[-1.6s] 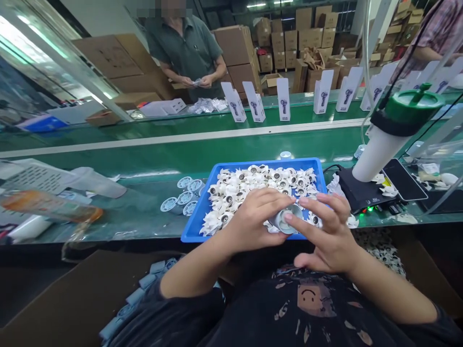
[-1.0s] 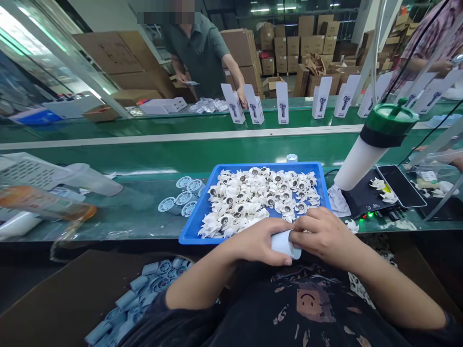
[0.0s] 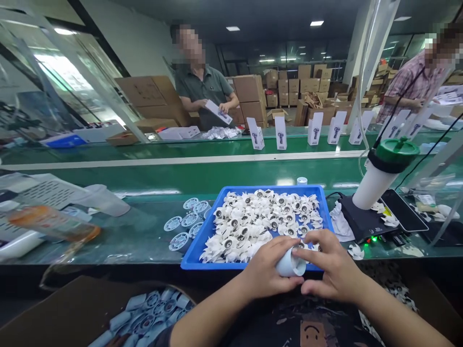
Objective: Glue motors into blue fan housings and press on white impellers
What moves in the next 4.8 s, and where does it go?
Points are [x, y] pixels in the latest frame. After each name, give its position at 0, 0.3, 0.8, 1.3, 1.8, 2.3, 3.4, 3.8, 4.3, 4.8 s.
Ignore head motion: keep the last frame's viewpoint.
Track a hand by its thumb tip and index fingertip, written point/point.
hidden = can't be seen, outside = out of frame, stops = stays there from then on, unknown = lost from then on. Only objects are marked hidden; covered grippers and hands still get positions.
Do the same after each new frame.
light blue fan housing: [291, 263] [289, 263] [287, 266] [278, 257] [300, 259] [301, 268] [300, 267] [297, 257] [293, 255] [262, 190]
left hand: [303, 281]/[302, 242] [304, 284]/[302, 240] [301, 286]/[297, 241] [287, 280]/[286, 234] [309, 274]/[315, 241] [308, 276]/[311, 254] [309, 279]/[309, 249] [310, 280]/[304, 240] [305, 279]/[303, 238] [267, 197]/[263, 181]
right hand: [299, 285]/[295, 258] [314, 300]/[295, 260] [314, 308]/[291, 265] [336, 295]/[314, 278] [304, 263]/[302, 260] [301, 270]/[302, 272] [299, 267]/[298, 270] [313, 286]/[306, 258] [307, 295]/[296, 255] [343, 281]/[328, 270]

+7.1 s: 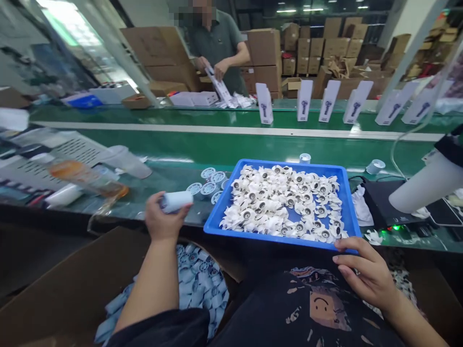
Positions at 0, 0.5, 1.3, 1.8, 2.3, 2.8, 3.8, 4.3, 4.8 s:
pair of light blue fan housings: [176, 201] [300, 202] [321, 202] stops
bunch of three light blue fan housings: hidden hidden hidden hidden hidden hidden [216, 184] [213, 182] [242, 155]
left hand: [191, 199]/[168, 187] [318, 186]/[309, 191] [262, 159]/[254, 156] [217, 183]/[213, 170] [227, 180]/[224, 168] [219, 177]/[224, 170] [218, 185]/[219, 179] [220, 183]/[215, 177] [230, 138]/[243, 144]
right hand: [343, 262]/[334, 262] [343, 267]/[334, 265] [357, 255]/[349, 255] [342, 252]/[334, 253] [334, 252]/[326, 253] [340, 255]/[332, 255] [337, 254]/[329, 254] [335, 260]/[328, 260] [337, 263]/[329, 265]

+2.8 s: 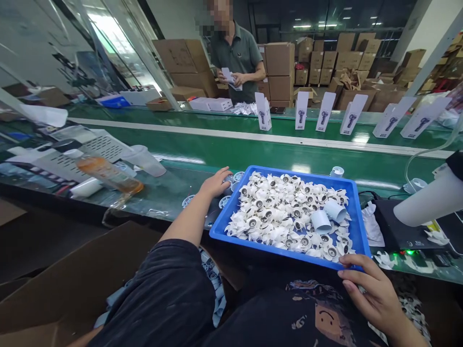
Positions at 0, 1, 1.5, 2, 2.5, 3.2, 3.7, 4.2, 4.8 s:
bunch of three light blue fan housings: hidden [225, 189] [222, 186] [252, 164] [309, 202] [313, 210] [309, 207] stops
light blue fan housing: hidden hidden hidden hidden [225, 213] [225, 213] [197, 203] [241, 223] [332, 265]
white glue dispenser with green cap: [438, 198] [438, 198] [438, 198] [438, 198] [438, 198] [438, 198] [438, 198] [438, 198] [462, 217]
left hand: [228, 182]/[233, 175] [226, 190]/[227, 184] [228, 188]/[224, 181] [244, 148]/[254, 153] [310, 184]/[316, 192] [321, 206]/[315, 176] [203, 197]/[203, 182] unknown
right hand: [349, 278]/[340, 277] [345, 276]/[337, 276] [343, 283]/[335, 282] [345, 287]/[336, 288] [362, 302]/[353, 301] [361, 298]/[354, 297] [366, 287]/[357, 286] [413, 259]/[417, 242] [461, 241]/[426, 206]

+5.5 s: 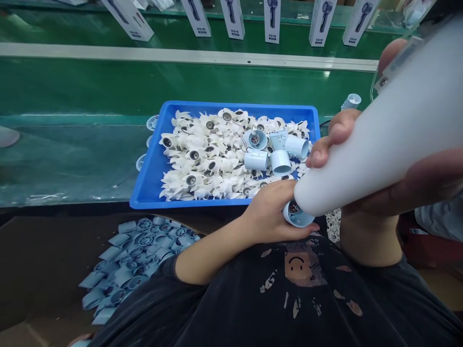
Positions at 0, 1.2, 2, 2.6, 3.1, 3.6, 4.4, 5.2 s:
light blue fan housing: [298, 213] [214, 166] [226, 173] [224, 167] [232, 198] [251, 206] [239, 94] [249, 96]
white glue dispenser with green cap: [394, 130] [428, 77] stops
white plastic impeller: hidden hidden hidden [285, 184] [269, 186] [267, 199] hidden hidden
left hand: [320, 226]/[308, 203] [247, 180]/[233, 155] [255, 185]/[245, 159] [252, 178]/[231, 150] [255, 214]/[249, 174] [267, 209]/[266, 185] [243, 115]/[244, 85] [244, 106]/[244, 98]

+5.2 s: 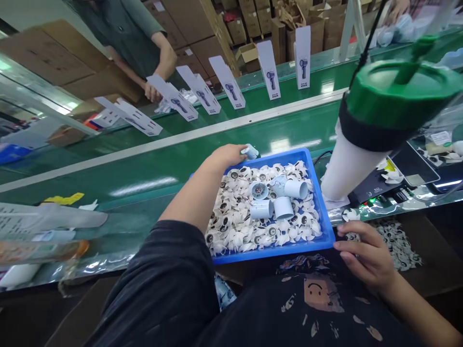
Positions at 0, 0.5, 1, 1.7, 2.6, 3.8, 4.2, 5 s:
light blue fan housing: [250, 151] [256, 159] stops
light blue fan housing: [259, 191] [241, 183] [294, 247] [296, 255] [215, 228] [206, 230] [227, 236] [252, 255]
white glue dispenser with green cap: [369, 140] [404, 167] [355, 155] [345, 167] [349, 188] stops
white plastic impeller: hidden hidden hidden hidden hidden [264, 237] [269, 233] [256, 252]
left hand: [247, 159]/[248, 151] [246, 198]/[247, 177] [311, 265]/[311, 231] [317, 276]/[304, 247] [232, 235]/[222, 209] [217, 242]/[205, 210] [242, 240]/[226, 219] [264, 257]/[257, 240]
right hand: [342, 248]/[337, 245] [382, 210]/[382, 162] unknown

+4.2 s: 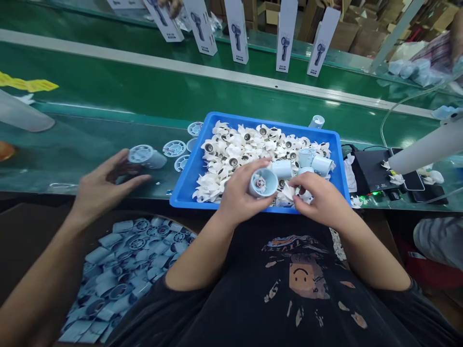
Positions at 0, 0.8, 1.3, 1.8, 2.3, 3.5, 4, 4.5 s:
light blue fan housing: [263, 183] [287, 205] [274, 176] [284, 144] [293, 119] stops
light blue fan housing: [281, 169] [281, 169] [281, 169] [281, 169] [279, 172] [334, 217] [318, 214] [228, 169]
white glue dispenser with green cap: [435, 147] [435, 147] [435, 147] [435, 147] [435, 147] [440, 156] [445, 165] [406, 154]
white plastic impeller: [302, 193] [292, 203] [274, 177] hidden hidden hidden hidden hidden
left hand: [277, 191]/[271, 166] [298, 209]/[299, 193] [291, 192]/[280, 159] [281, 126]/[269, 106] [279, 182]/[279, 165] [354, 228]/[340, 209] [328, 233]/[332, 195] [230, 171]/[220, 150]
right hand: [293, 193]/[285, 186] [284, 207]/[280, 204] [358, 209]/[341, 209] [351, 226]/[341, 223] [422, 167]/[453, 129] outside/[406, 106] outside/[444, 128] [297, 187]/[290, 183]

